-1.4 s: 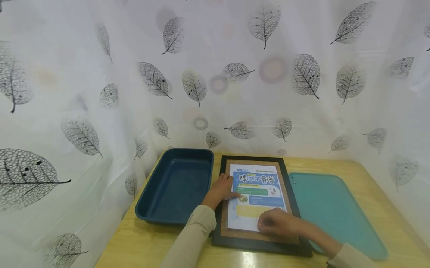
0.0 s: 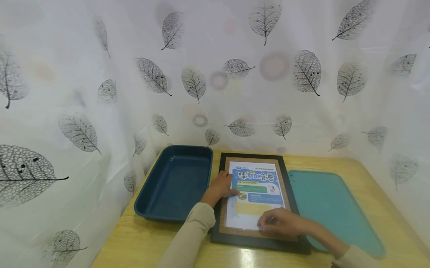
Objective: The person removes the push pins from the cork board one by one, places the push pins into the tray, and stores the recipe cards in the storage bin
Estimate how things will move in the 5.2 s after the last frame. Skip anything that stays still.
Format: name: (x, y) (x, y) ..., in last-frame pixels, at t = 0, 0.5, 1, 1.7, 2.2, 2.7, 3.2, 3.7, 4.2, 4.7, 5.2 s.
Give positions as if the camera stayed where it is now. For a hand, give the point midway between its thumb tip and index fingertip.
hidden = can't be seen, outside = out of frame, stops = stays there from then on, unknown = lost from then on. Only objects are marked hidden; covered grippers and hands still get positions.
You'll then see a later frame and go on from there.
small push pin: (261, 229) (260, 228) (261, 226) (266, 220) (271, 208) (275, 200) (281, 193) (287, 189) (293, 188) stops
right hand: (262, 229) (262, 229) (262, 228) (267, 222) (270, 209) (274, 202) (280, 194) (287, 190) (293, 190) stops

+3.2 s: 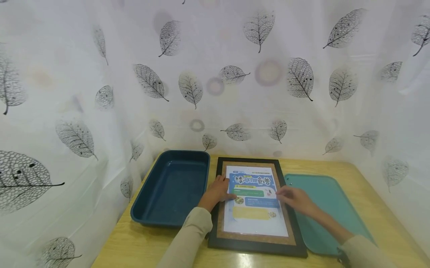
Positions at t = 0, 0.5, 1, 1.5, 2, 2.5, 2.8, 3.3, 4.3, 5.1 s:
small push pin: (277, 196) (283, 192) (289, 191) (290, 192) (291, 192) hidden hidden hidden hidden hidden
right hand: (277, 197) (283, 193) (290, 193) (292, 192) (292, 192) (290, 188) (286, 188) (271, 191) (266, 195) (267, 196)

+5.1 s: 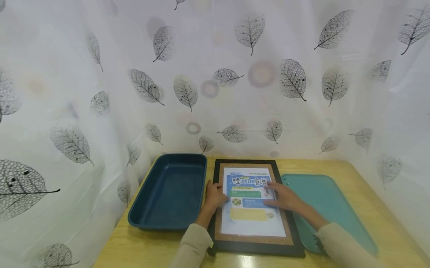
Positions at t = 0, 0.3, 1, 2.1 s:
printed recipe card: (250, 201) (250, 201) (251, 198) (220, 183)
left hand: (224, 193) (224, 193) (226, 186) (193, 169)

